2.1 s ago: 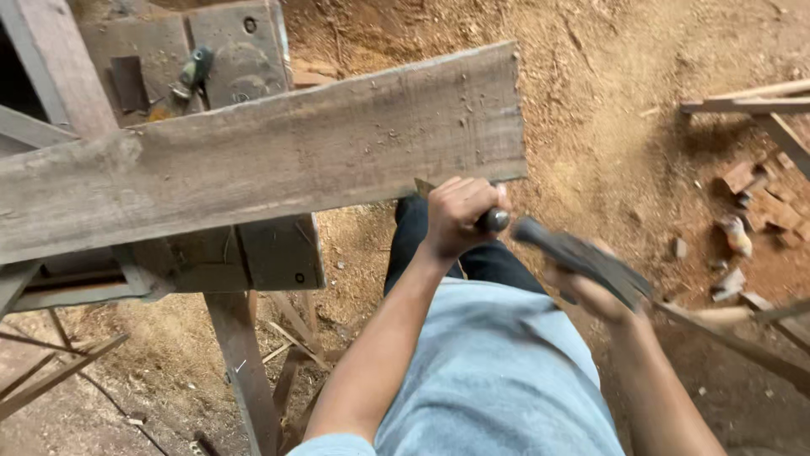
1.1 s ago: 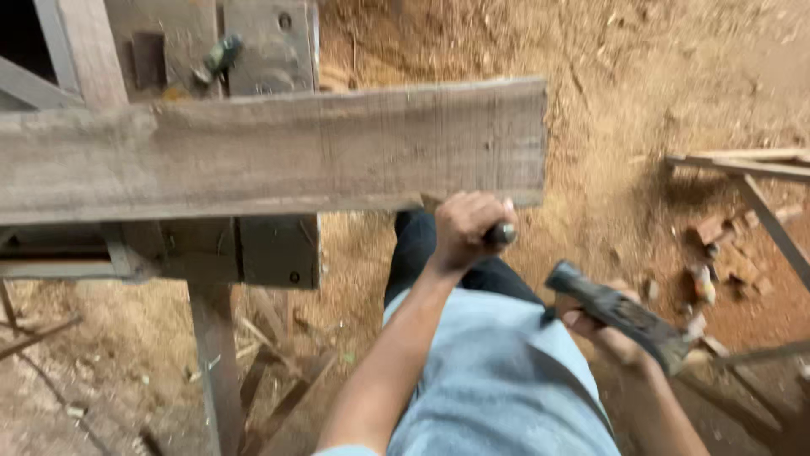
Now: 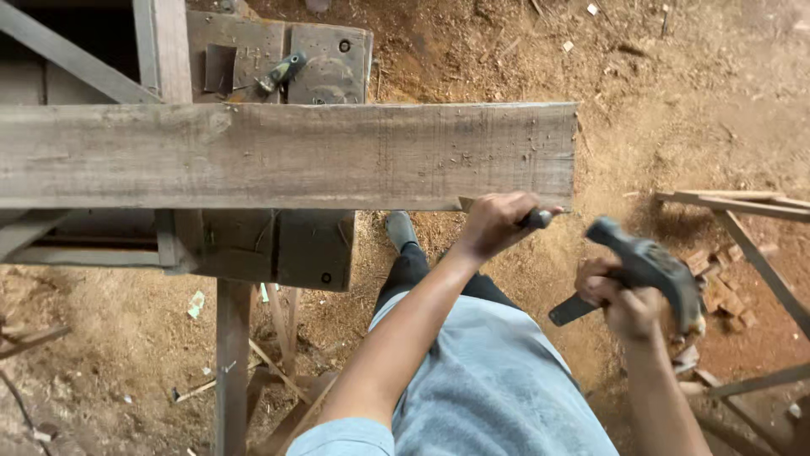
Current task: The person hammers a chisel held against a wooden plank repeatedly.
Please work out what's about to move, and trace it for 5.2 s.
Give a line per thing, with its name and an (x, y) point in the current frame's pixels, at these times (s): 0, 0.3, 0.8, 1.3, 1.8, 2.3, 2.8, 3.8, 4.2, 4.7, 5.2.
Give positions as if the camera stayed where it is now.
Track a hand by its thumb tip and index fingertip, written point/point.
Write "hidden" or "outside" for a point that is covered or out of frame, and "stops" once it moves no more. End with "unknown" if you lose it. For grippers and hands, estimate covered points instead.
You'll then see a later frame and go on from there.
claw hammer: (626, 274) (592, 277) (612, 316) (555, 304) (524, 284) (547, 308) (520, 285) (561, 273) (527, 287) (455, 295) (438, 297)
dark-handled chisel: (506, 213) (510, 221) (493, 223) (458, 224) (434, 231) (427, 218) (428, 223) (423, 219) (390, 219) (380, 232) (358, 230)
left hand: (550, 220)/(544, 213) (558, 236)/(555, 225) (541, 224)/(519, 223) (500, 216)/(478, 220) (478, 219)/(460, 227) (464, 213)/(447, 224) (469, 213)/(453, 222) (454, 219)/(450, 221) (423, 221)/(421, 219) (420, 238)/(397, 233) (410, 238)/(388, 231)
right hand: (590, 283)/(589, 289) (570, 292)/(572, 297) (574, 309)/(576, 323) (523, 312)/(525, 322) (508, 296)/(508, 294) (507, 310)/(507, 315) (505, 299)/(508, 305) (530, 294)/(530, 291) (510, 308)/(511, 298) (441, 296)/(438, 309) (426, 299)/(427, 313)

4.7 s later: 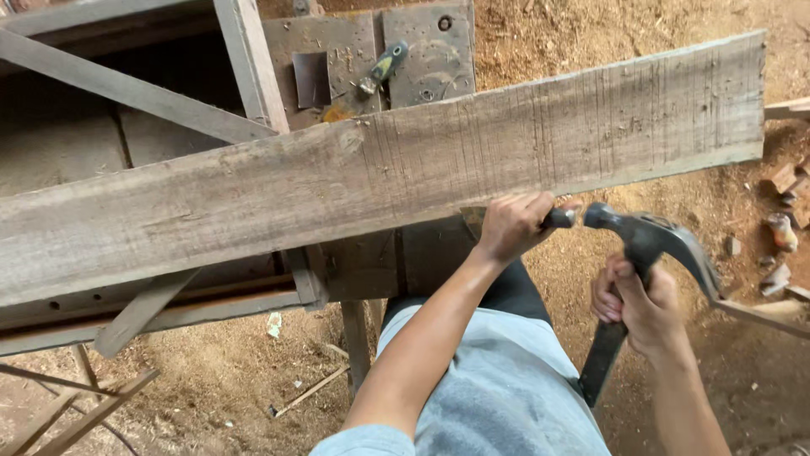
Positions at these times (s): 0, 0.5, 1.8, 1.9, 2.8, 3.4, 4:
claw hammer: (637, 263) (603, 268) (591, 275) (616, 290) (621, 286) (635, 276) (598, 272)
dark-handled chisel: (523, 217) (500, 219) (495, 215) (501, 217) (499, 217) (501, 209) (496, 209)
left hand: (573, 213)/(542, 214) (562, 215)/(535, 214) (547, 220)/(517, 216) (548, 228)/(524, 218) (541, 219)/(541, 206) (540, 215)/(544, 203) (543, 212)/(537, 201)
right hand: (624, 268)/(612, 281) (595, 274)/(591, 286) (579, 281)/(579, 295) (591, 296)/(584, 299) (586, 282)/(588, 295) (595, 269)/(597, 292) (577, 268)/(580, 290)

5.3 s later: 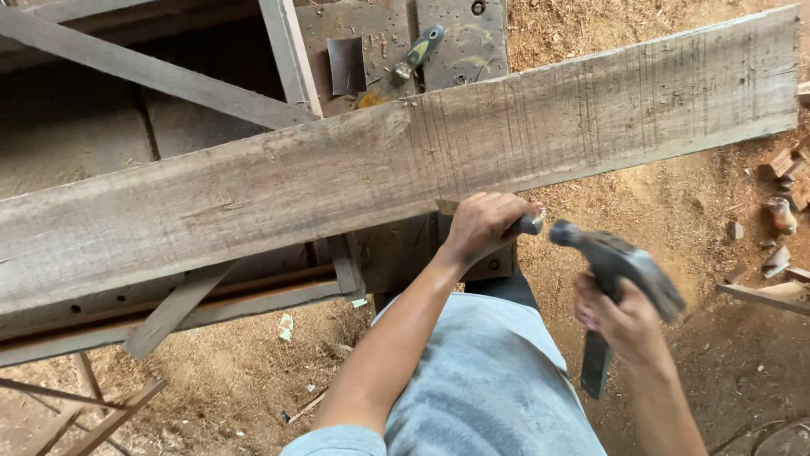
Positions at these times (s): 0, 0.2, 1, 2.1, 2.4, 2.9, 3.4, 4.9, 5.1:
claw hammer: (607, 281) (626, 283) (585, 264) (584, 252) (582, 257) (592, 261) (584, 266) (593, 229) (605, 193)
dark-handled chisel: (491, 217) (495, 217) (486, 214) (477, 213) (476, 214) (487, 212) (477, 214) (419, 196) (418, 184)
left hand: (536, 217)/(535, 209) (534, 217)/(530, 210) (530, 213)/(522, 217) (517, 204)/(501, 215) (517, 201)/(500, 213) (527, 202)/(513, 212) (515, 199)/(499, 211) (462, 183)/(447, 171) (457, 174)/(449, 156)
right hand: (579, 285)/(580, 295) (597, 283)/(600, 280) (571, 281)/(577, 286) (566, 270)/(569, 278) (557, 267)/(567, 281) (562, 269)/(568, 282) (557, 275)/(560, 268) (544, 227)/(567, 220) (533, 195)/(554, 176)

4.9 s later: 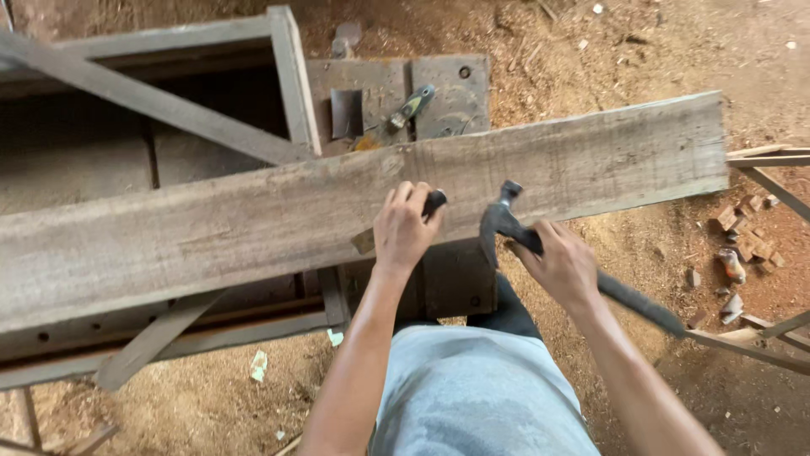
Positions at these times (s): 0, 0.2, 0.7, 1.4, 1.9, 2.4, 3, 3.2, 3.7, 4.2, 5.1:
claw hammer: (557, 256) (566, 223) (540, 190) (713, 129) (713, 129) (713, 129) (713, 129) (713, 129) (713, 129) (713, 129) (758, 133)
dark-handled chisel: (401, 222) (401, 211) (411, 193) (581, 155) (581, 155) (581, 155) (581, 155) (581, 155) (581, 155) (581, 155) (630, 152)
long wooden plank: (361, 206) (361, 206) (383, 188) (386, 188) (414, 190) (412, 189) (449, 198) (457, 190) (482, 205) (499, 209) (505, 184)
left hand: (443, 209)/(430, 198) (438, 202)/(431, 184) (437, 193)/(439, 161) (437, 133)/(422, 131) (500, 123)/(482, 129) (483, 124)/(456, 137) (564, 113)/(530, 129) (559, 104)/(527, 117) (565, 124)/(529, 146) (606, 118)/(567, 145) (609, 175)/(606, 153)
right hand: (515, 252)/(535, 246) (505, 223)/(522, 206) (480, 206)/(489, 168) (463, 124)/(488, 137) (528, 118)/(550, 134) (525, 120)/(546, 139) (595, 108)/(619, 131) (589, 108)/(613, 134) (621, 110)/(636, 137) (642, 115)/(656, 141) (690, 181)/(676, 154)

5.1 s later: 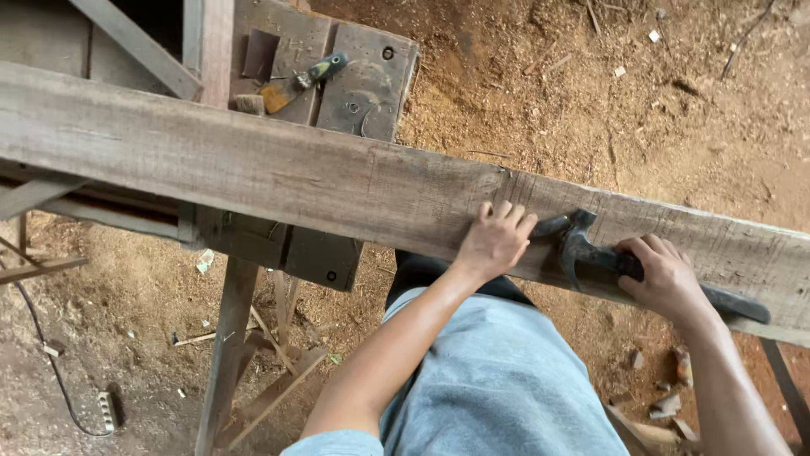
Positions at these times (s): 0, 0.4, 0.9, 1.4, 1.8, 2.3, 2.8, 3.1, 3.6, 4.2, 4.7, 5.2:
claw hammer: (652, 274) (635, 340) outside outside outside (585, 421) outside outside outside (616, 427) (641, 433) (622, 427)
dark-handled chisel: (525, 233) (482, 245) (543, 313) (549, 316) (543, 320) (537, 306) (542, 310) (545, 311) (552, 305) (559, 306) (557, 305) (559, 296)
left hand: (526, 245)/(532, 220) (505, 248)/(501, 226) (588, 328)/(589, 308) (577, 324)/(571, 306) (567, 329)/(559, 316) (566, 318)/(561, 304) (562, 322)/(553, 311) (560, 320)/(552, 309) (568, 317)/(565, 305) (574, 313)/(570, 302) (574, 312)/(573, 299) (577, 308)/(584, 296)
right hand: (624, 285)/(625, 251) (615, 311)/(622, 311) (646, 437)/(633, 440) (605, 420)/(590, 428) (582, 416)/(575, 424) (556, 410)/(548, 415) (585, 417)/(575, 422) (596, 437)/(586, 439) (616, 440)/(605, 445) (576, 404)/(565, 408) (602, 402)/(589, 420) (591, 402)/(580, 420)

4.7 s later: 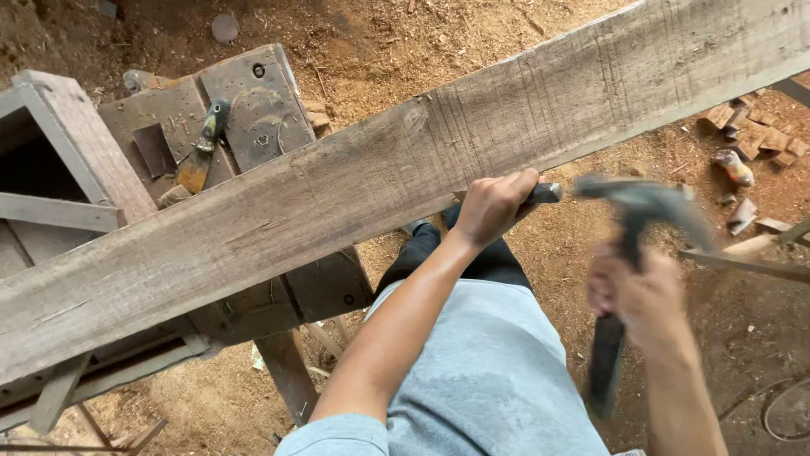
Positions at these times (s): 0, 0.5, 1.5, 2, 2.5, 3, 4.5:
claw hammer: (628, 256) (613, 262) (707, 269) (702, 261) (705, 267) (733, 252) (644, 222)
dark-handled chisel: (509, 195) (504, 185) (496, 201) (527, 201) (562, 200) (547, 182) (534, 187)
left hand: (542, 192)/(534, 182) (542, 187)/(539, 172) (523, 204)/(516, 196) (568, 200)/(547, 196) (604, 185)/(595, 185) (592, 184)/(584, 190) (576, 182)/(573, 179)
right hand: (612, 255)/(612, 279) (603, 262)/(605, 284) (656, 264)/(661, 288) (679, 280)/(672, 279) (685, 274)/(676, 272) (715, 271)/(694, 273) (642, 242)/(642, 245)

